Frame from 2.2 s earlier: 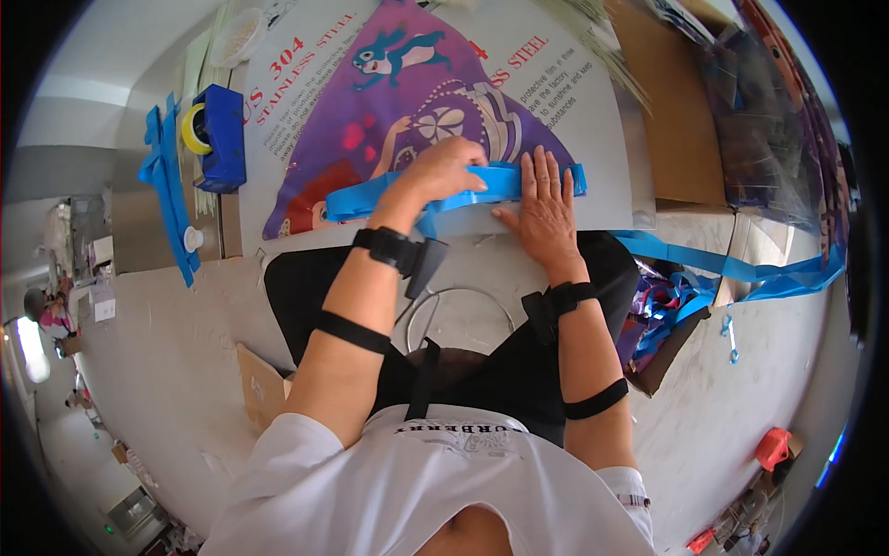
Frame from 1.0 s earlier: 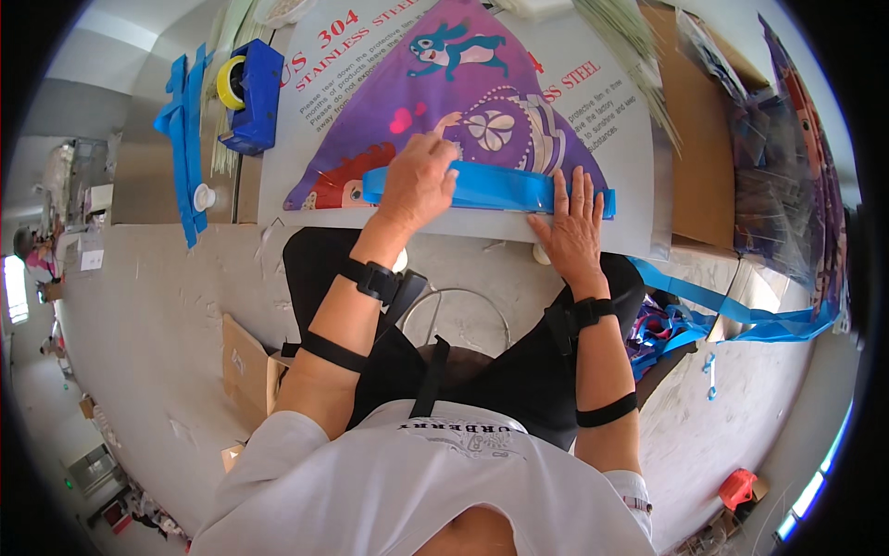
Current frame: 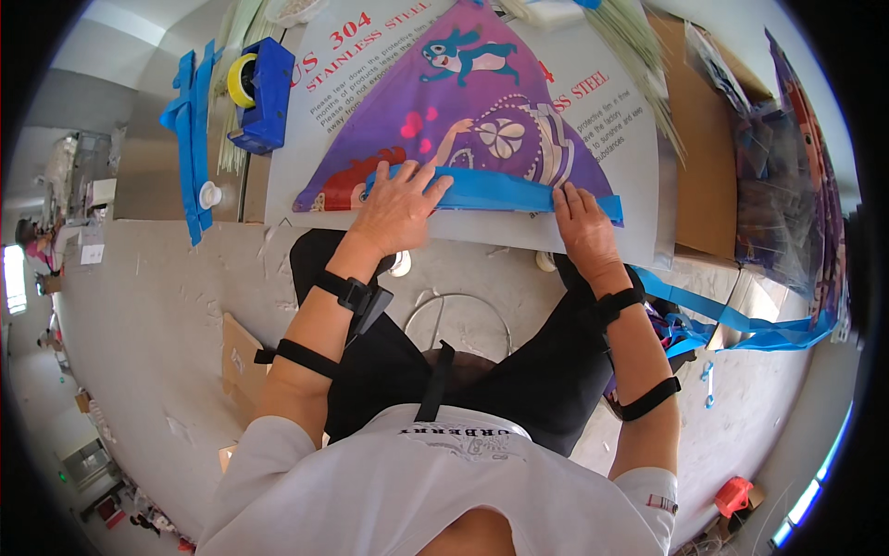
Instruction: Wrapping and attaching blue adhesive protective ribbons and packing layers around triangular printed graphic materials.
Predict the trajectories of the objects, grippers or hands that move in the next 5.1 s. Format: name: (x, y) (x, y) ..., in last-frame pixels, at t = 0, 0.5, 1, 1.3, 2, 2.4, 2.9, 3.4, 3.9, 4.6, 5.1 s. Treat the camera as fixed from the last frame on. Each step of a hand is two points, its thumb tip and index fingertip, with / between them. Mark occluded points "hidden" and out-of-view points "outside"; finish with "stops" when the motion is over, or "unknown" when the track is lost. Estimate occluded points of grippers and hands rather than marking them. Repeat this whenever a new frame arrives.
long blue ribbon tails: (497, 190) (483, 169) (525, 178) (485, 172) (490, 174) (492, 168) (504, 171) (502, 171) (512, 183) (520, 186) (512, 196)
left hand: (419, 209)/(445, 179) (424, 189)/(438, 162) (502, 204)/(515, 170) (453, 184)/(445, 173) (418, 177)/(406, 170) (442, 180)/(444, 153) (459, 175)/(460, 165) (458, 171)/(461, 160) (457, 188)/(464, 152) (488, 208)/(487, 192) (449, 229)/(459, 210)
right hand: (567, 215)/(560, 188) (564, 194)/(570, 194) (563, 198)/(575, 202) (563, 195)/(574, 197) (587, 200)/(596, 198) (604, 198)/(609, 196) (620, 205)/(621, 190) (535, 198)/(531, 180) (529, 227)/(531, 219) (530, 247)/(531, 236) (532, 259)/(541, 234)

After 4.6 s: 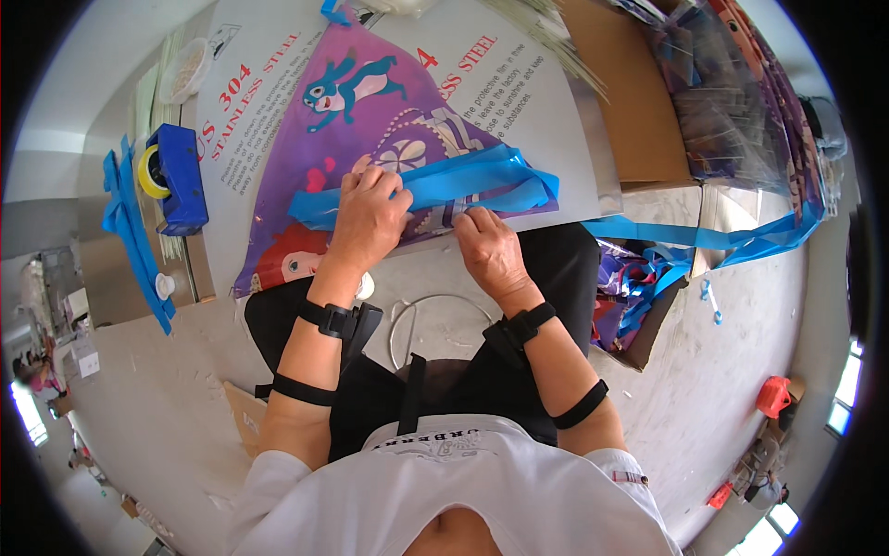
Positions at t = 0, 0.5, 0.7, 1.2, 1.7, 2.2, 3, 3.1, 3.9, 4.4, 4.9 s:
long blue ribbon tails: (433, 182) (428, 196) (423, 197) (443, 186) (372, 217) (341, 217) (379, 224) (378, 225) (378, 226) (377, 229) (335, 235)
left hand: (408, 216)/(401, 201) (379, 249)/(382, 227) (361, 248)/(363, 226) (434, 202)/(426, 183) (235, 256)/(234, 236) (437, 195)/(434, 158) (490, 201)/(478, 198) (489, 202)/(478, 198) (490, 201)/(478, 197) (490, 205)/(480, 194) (432, 227)/(409, 216)
right hand: (465, 238)/(461, 228) (468, 251)/(468, 224) (458, 248)/(484, 193) (458, 255)/(483, 197) (471, 256)/(484, 202) (473, 255)/(485, 199) (502, 238)/(509, 205) (509, 244)/(513, 213) (533, 193)/(541, 175) (522, 203)/(531, 171) (486, 235)/(510, 177)

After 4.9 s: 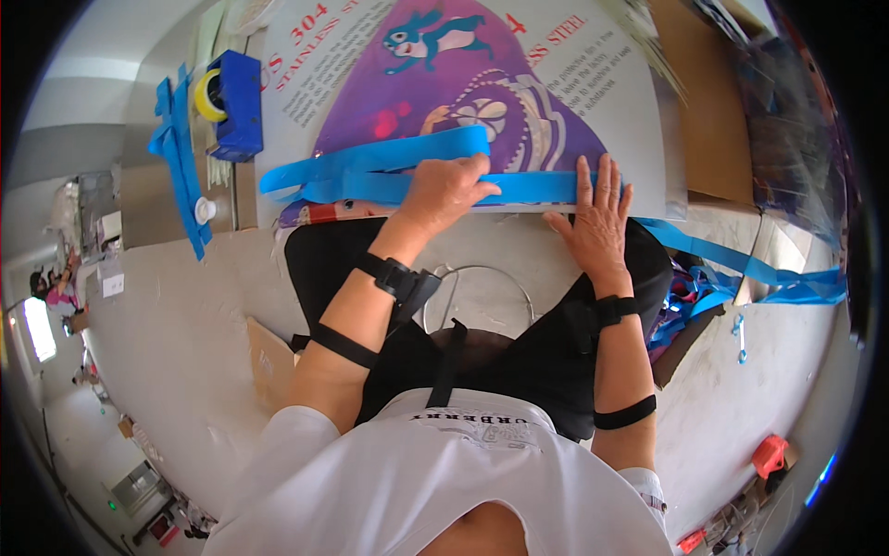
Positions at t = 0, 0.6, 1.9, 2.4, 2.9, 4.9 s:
long blue ribbon tails: (396, 182) (407, 190) (383, 181) (401, 190) (427, 187) (435, 185)
left hand: (497, 193)/(476, 177) (345, 205)/(324, 197) (442, 238)/(437, 182) (361, 227)/(342, 183) (349, 208)/(334, 176) (351, 177)/(330, 156)
right hand: (548, 213)/(582, 159) (551, 212)/(585, 157) (560, 214)/(601, 160) (579, 228)/(615, 161) (387, 231)/(376, 193) (388, 234)/(379, 199)

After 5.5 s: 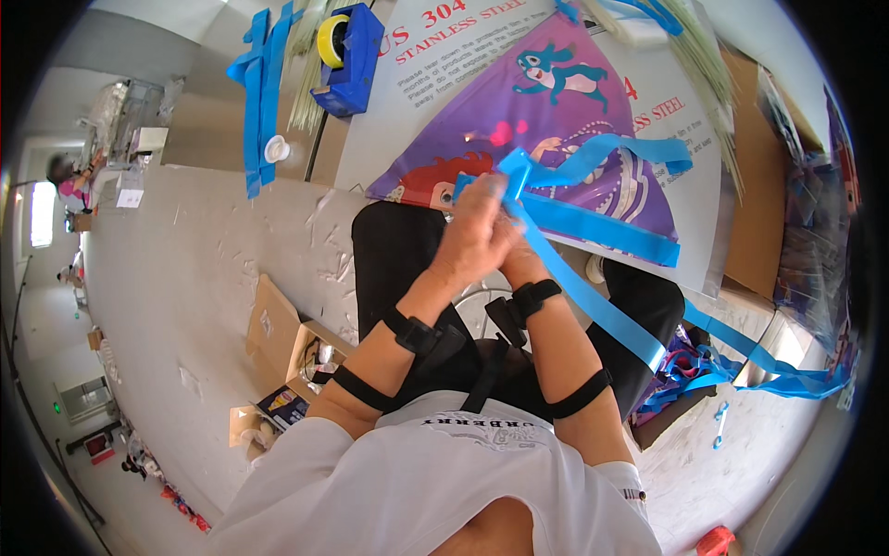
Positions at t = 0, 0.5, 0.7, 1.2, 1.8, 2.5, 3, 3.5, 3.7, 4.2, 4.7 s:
long blue ribbon tails: (525, 206) (520, 204) (518, 205) (519, 204) (532, 203) (531, 198) (563, 208) (554, 206) (565, 205) (564, 216) (565, 216)
left hand: (495, 208)/(489, 173) (446, 206)/(440, 162) (446, 201)/(444, 170) (448, 204)/(447, 180) (450, 225)/(445, 186) (463, 241)/(457, 184) unknown
right hand: (462, 219)/(466, 198) (470, 225)/(463, 207) (476, 219)/(461, 197) (463, 217)/(462, 198) (467, 184)/(483, 175) (541, 167)/(538, 174) (744, 239)/(745, 241) (552, 180)/(555, 160) (617, 193)/(628, 188) (620, 228)/(635, 206) (671, 257)/(686, 252)

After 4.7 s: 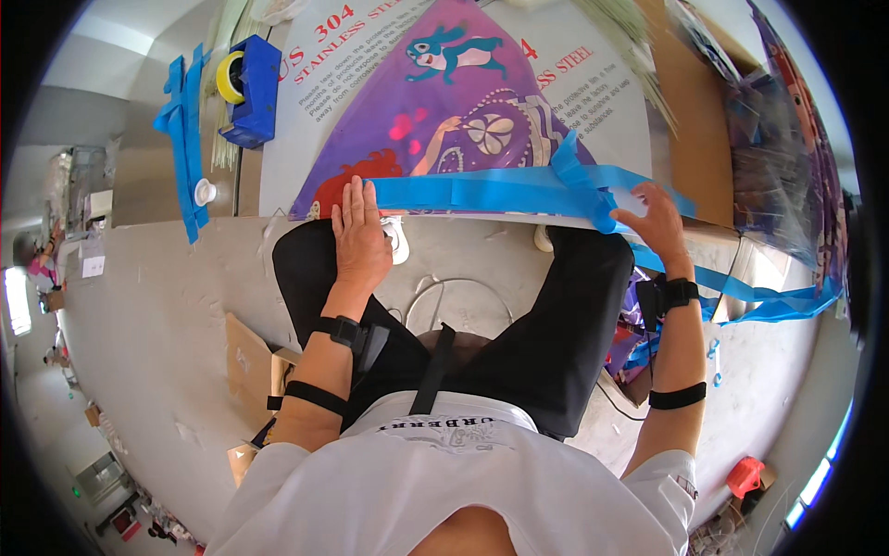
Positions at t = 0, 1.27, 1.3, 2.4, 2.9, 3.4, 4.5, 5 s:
right hand: (614, 209)/(630, 201) (397, 239)/(390, 194) (398, 240)/(392, 190) (526, 197)/(530, 156) (547, 182)/(552, 170) (548, 176)/(546, 170) (565, 201)/(574, 186) (581, 206)/(596, 198)

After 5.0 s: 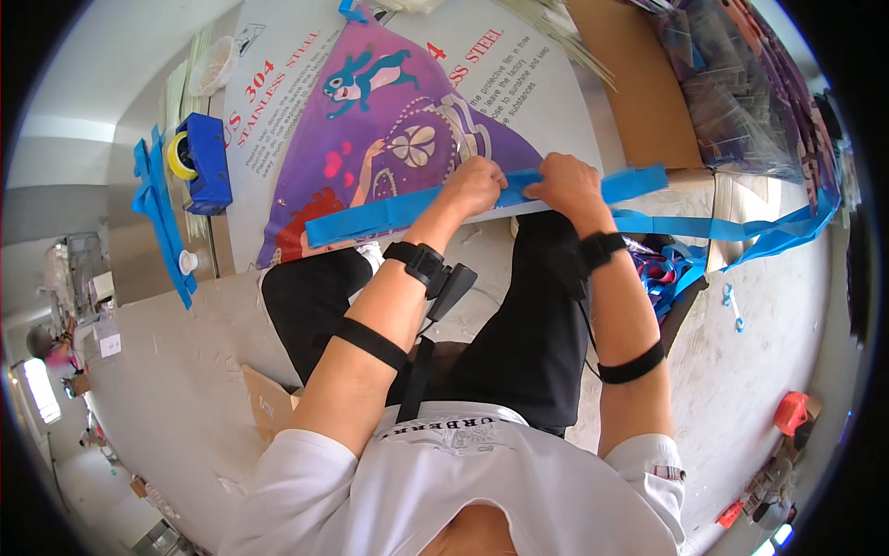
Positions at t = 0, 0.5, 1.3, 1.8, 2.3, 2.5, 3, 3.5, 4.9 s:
long blue ribbon tails: (424, 207) (419, 210) (452, 201) (427, 207) (426, 207) (428, 207) (425, 205) (425, 198) (539, 139)
left hand: (497, 185)/(502, 189) (499, 199)/(502, 182) (455, 206)/(454, 188) (351, 219)/(341, 209) (359, 237)/(351, 218) (377, 253)/(356, 219) (345, 243)/(345, 218) (350, 225)/(360, 209) (352, 186)/(345, 177)
right hand: (531, 190)/(545, 177) (475, 284)/(471, 267) (514, 189)/(531, 185) (524, 186)/(525, 179) (501, 231)/(513, 183) (501, 236)/(519, 182) (519, 208)/(510, 175) (508, 201)/(493, 180) (492, 195)/(504, 140)

